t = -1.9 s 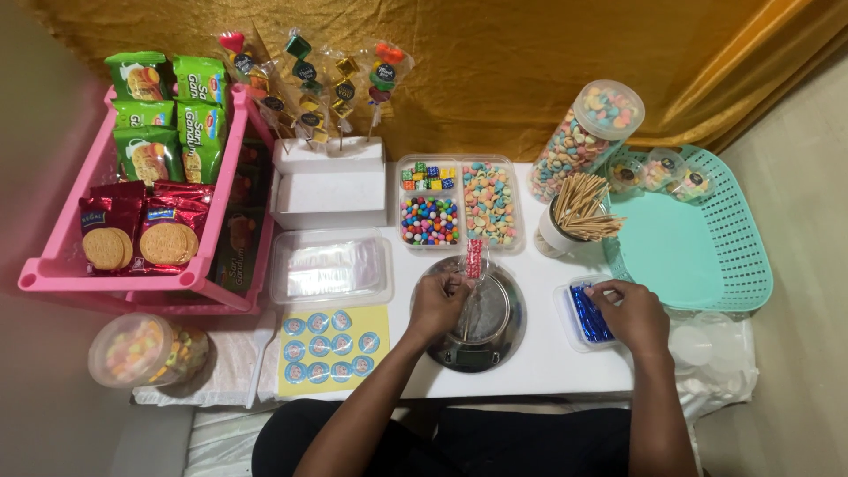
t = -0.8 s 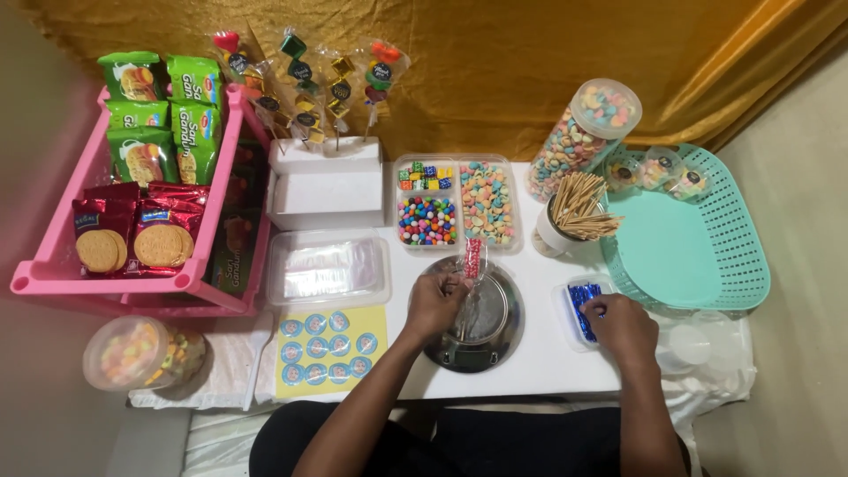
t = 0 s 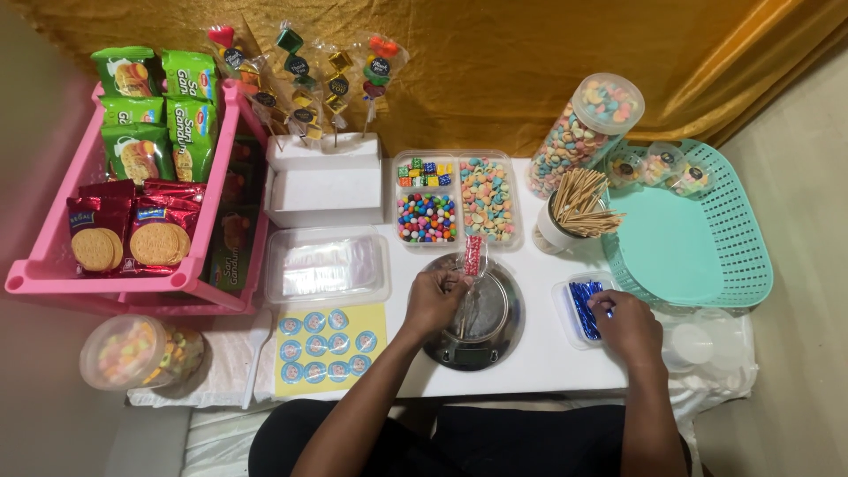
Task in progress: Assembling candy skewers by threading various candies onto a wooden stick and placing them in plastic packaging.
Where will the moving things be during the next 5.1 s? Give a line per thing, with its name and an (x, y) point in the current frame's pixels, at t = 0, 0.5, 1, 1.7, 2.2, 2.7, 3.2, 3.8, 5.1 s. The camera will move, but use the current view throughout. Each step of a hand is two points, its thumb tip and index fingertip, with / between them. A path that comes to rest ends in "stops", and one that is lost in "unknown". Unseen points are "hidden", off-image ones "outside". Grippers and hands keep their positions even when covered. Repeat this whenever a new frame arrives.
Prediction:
red candy skewer in clear bag: (470, 280) (470, 279) (471, 278) (468, 277) (470, 280) (469, 277) (468, 276) (471, 283) (460, 298)
blue twist tie: hidden (587, 303) (522, 279) (481, 280) (477, 280) (477, 275) (471, 276) hidden hidden
right hand: (597, 311)/(592, 305) (591, 308)/(600, 309) (527, 273)/(525, 269) (486, 282)/(491, 279) (486, 281)/(488, 277) (491, 279)/(492, 278) (475, 281)/(483, 280) (485, 284)/(479, 280) (462, 281)/(468, 274)

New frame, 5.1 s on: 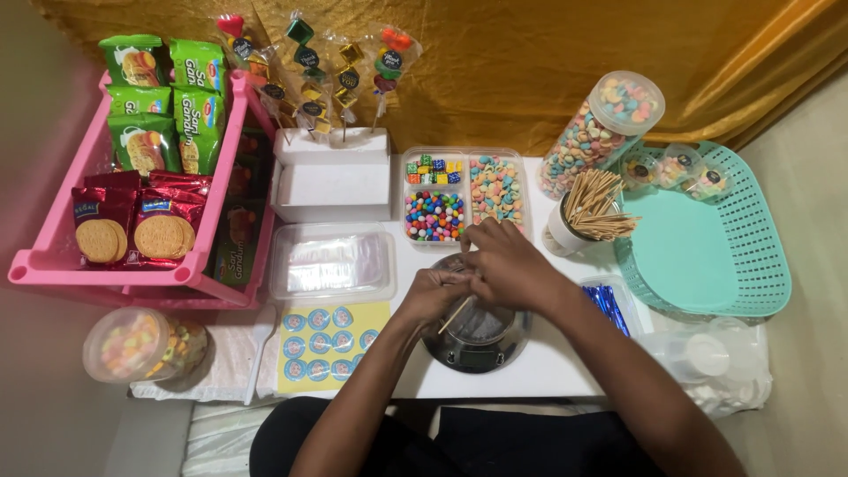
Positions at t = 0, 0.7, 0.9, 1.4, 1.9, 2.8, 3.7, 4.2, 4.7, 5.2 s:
red candy skewer in clear bag: (469, 297) (477, 270) (479, 271) (484, 265) (482, 264) (485, 263) (485, 286) (489, 293) (491, 284) (484, 270)
blue twist tie: hidden (477, 269) (479, 269) (483, 266) (482, 263) (485, 260) hidden hidden (491, 286) (484, 269)
left hand: (475, 288)/(472, 283) (478, 273)/(472, 262) (479, 273)/(473, 262) (475, 270)/(474, 265) (482, 270)/(477, 264) (482, 270)/(485, 264) (489, 285)/(483, 275) (489, 295)/(487, 290) (491, 292)/(486, 282) (479, 274)/(475, 268)
right hand: (472, 280)/(478, 273) (487, 271)/(489, 275) (487, 273)/(490, 274) (470, 270)/(492, 270) (477, 269)/(489, 267) (492, 275)/(489, 256) (486, 276)/(482, 273) (490, 282)/(495, 275) (483, 266)/(486, 267) (492, 271)/(492, 272)

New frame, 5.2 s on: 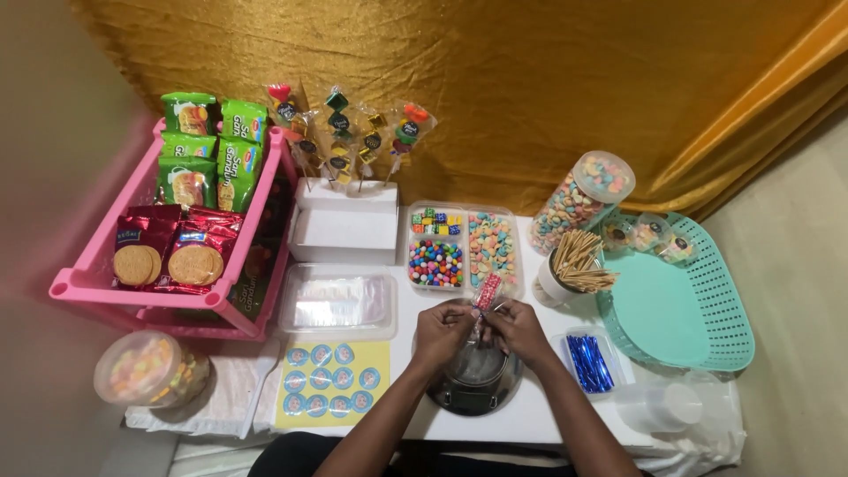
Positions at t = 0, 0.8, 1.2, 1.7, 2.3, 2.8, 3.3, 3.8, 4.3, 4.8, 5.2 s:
right hand: (486, 314)/(486, 315) (484, 317)/(480, 315) (477, 319)/(480, 316) (481, 311)/(485, 311) (481, 309)/(485, 306) (483, 307)/(489, 311) (486, 304)/(507, 296) (484, 310)/(503, 295) (481, 313)/(482, 307) (481, 306)/(482, 307) (485, 309)/(488, 310)

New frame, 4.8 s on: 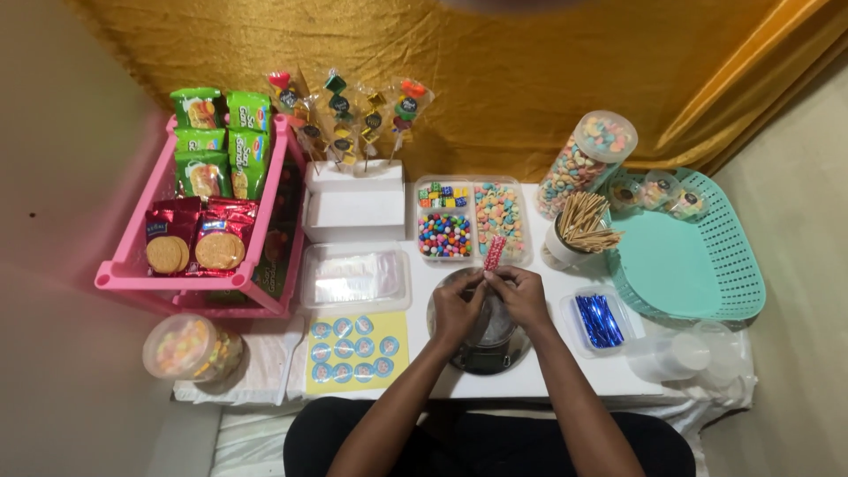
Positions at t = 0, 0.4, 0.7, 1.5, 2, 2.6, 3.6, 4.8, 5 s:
red candy skewer in clear bag: (488, 272) (489, 276) (491, 278) (480, 281) (481, 279) (482, 281) (392, 170) (386, 132) (385, 133)
left hand: (485, 286)/(484, 274) (488, 286)/(483, 279) (489, 291)/(482, 284) (479, 277)/(475, 268) (483, 286)/(474, 265) (481, 293)/(476, 285) (397, 182)/(393, 175) (385, 148)/(380, 140) (384, 148)/(380, 140)
right hand: (483, 275)/(486, 276) (487, 278)/(490, 279) (490, 279)/(491, 280) (476, 294)/(480, 290) (484, 287)/(485, 280) (484, 284)/(484, 280) (514, 311)/(513, 303) stops

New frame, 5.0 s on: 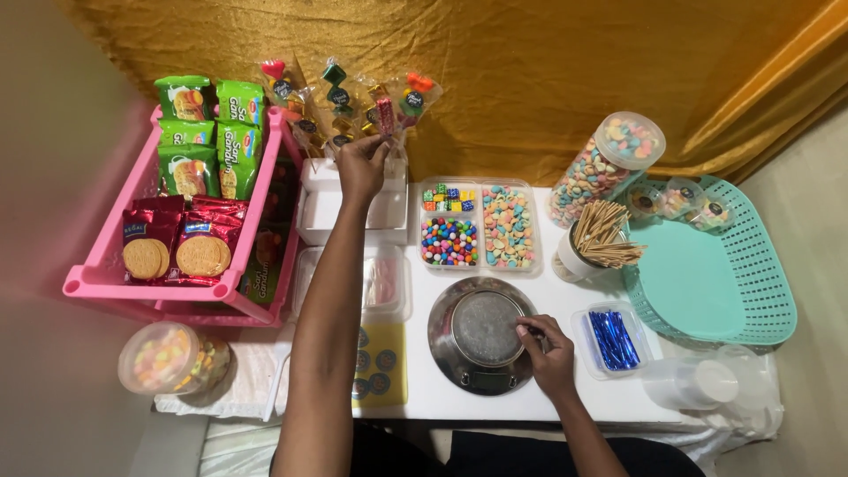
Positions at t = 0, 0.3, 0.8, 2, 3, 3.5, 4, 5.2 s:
red candy skewer in clear bag: (387, 131) (388, 132) (389, 166) (398, 167) (394, 164) (395, 165) (396, 164) (488, 312)
left hand: (385, 147)/(381, 138) (387, 150)/(384, 139) (388, 180)/(389, 168) (394, 181)/(393, 168) (395, 184)/(390, 171) (393, 181)/(393, 173) (395, 178)/(395, 174) (481, 328)/(482, 321)
right hand: (519, 333)/(515, 324) (518, 333)/(514, 324) (517, 331)/(514, 321) (517, 333)/(514, 325) (516, 329)/(514, 321) (514, 331)/(513, 321) (429, 261)/(421, 246) (497, 314)/(497, 307)

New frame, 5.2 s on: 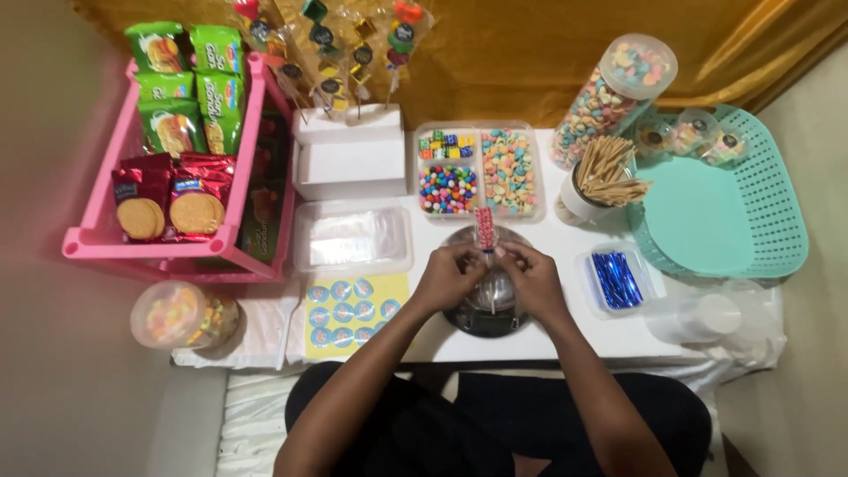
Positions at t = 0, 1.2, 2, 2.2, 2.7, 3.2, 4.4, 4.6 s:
red candy skewer in clear bag: (488, 252) (483, 277) stops
blue twist tie: (488, 250) (483, 277) stops
round blue sticker: (363, 288) hidden hidden hidden hidden hidden (484, 253) (485, 254)
left hand: (482, 269)/(483, 263) (343, 213)/(368, 231) (352, 209)/(368, 231) (353, 210)/(367, 231) (352, 209)/(367, 231) (353, 209)/(367, 230) (495, 278)/(479, 241) (494, 278)/(478, 243)
right hand: (498, 255)/(498, 249) (387, 305)/(389, 299) (359, 299)/(367, 298) (358, 302)/(371, 297) (359, 300)/(370, 301) (362, 303)/(372, 305) (495, 258)/(495, 255) (493, 258)/(494, 255)

